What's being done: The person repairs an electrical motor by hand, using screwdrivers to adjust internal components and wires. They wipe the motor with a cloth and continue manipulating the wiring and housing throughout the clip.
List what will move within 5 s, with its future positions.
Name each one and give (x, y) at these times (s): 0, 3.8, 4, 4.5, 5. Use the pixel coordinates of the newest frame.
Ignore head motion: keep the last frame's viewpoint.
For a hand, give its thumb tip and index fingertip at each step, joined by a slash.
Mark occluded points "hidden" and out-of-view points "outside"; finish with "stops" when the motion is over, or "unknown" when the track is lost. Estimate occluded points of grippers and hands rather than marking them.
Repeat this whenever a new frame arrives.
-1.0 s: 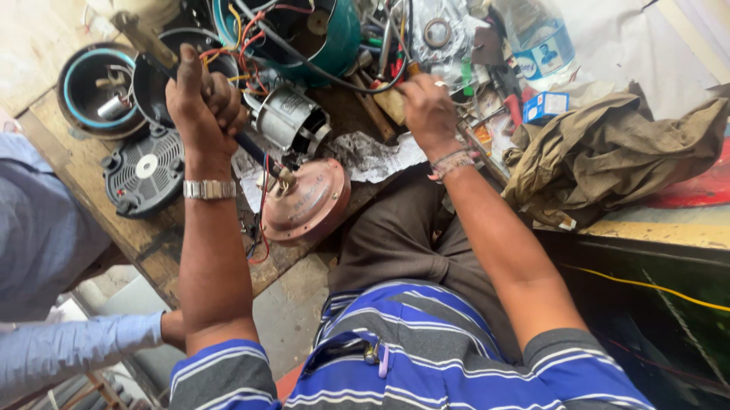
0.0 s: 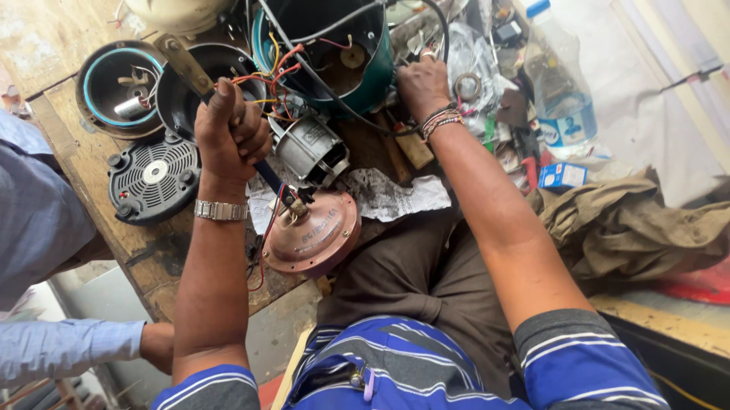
left hand: (215, 79)/(229, 120) (257, 92)/(254, 116) (244, 83)/(251, 113) (237, 79)/(242, 109) (236, 78)/(244, 105)
right hand: (409, 75)/(410, 80) (320, 220)/(313, 206) (318, 215)/(324, 190) (319, 217)/(318, 200) (321, 221)/(315, 203)

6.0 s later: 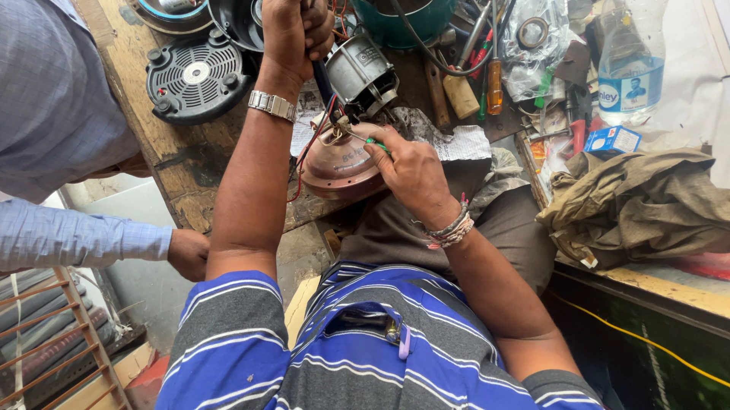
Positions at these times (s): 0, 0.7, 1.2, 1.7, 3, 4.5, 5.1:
small green-handled screwdriver: (371, 141) (367, 142) (371, 137) (371, 138) (377, 134) (346, 161) (358, 191)
right hand: (365, 146)/(362, 132) (378, 137)/(377, 110) (373, 151)/(370, 115) (371, 146)/(378, 124) (381, 126)/(380, 101) (349, 143)/(345, 142) (366, 173)/(364, 168)

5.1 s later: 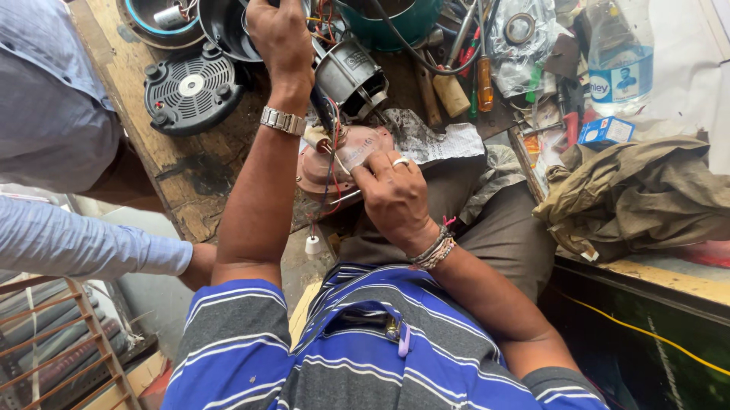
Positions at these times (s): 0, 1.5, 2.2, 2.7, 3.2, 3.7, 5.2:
small green-handled screwdriver: (351, 194) (357, 159) (384, 141) (361, 145) (365, 135) (366, 193) (333, 200)
left hand: outside/(292, 21) outside/(341, 25) outside/(314, 30) outside/(309, 39) outside/(306, 35) outside/(312, 35) outside/(341, 31)
right hand: (358, 176)/(356, 171) (348, 158)/(350, 149) (378, 147)/(382, 130) (367, 151)/(354, 139) (364, 142)/(361, 129) (335, 204)/(339, 168) (334, 187)/(315, 174)

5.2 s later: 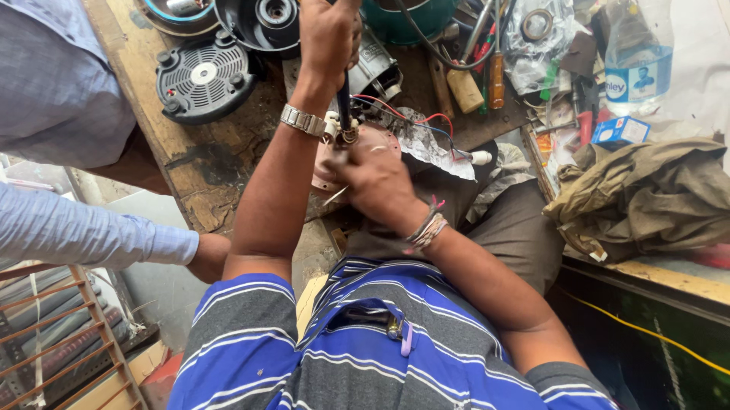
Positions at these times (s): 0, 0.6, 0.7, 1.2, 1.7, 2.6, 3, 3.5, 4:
pink fan motor with downrod and wires: (348, 157) (351, 157) (350, 159) (353, 162) (371, 148) (354, 142) stops
small green-handled screwdriver: (341, 194) (452, 142) (475, 123) (472, 104) (513, 98) hidden hidden hidden hidden
left hand: outside/(356, 22) outside/(333, 28) outside/(330, 29) (346, 22)/(349, 49) (378, 86)/(364, 100) (366, 182)/(333, 146) (346, 177)/(333, 149) (345, 173)/(337, 143) (359, 177)/(340, 145)
right hand: (343, 181)/(325, 167) (448, 136)/(454, 131) (471, 115)/(475, 112) (465, 97)/(465, 65) (513, 110)/(520, 92) (388, 152)/(392, 134) (370, 202)/(369, 194) (362, 156)/(363, 156) (364, 173)/(358, 176)

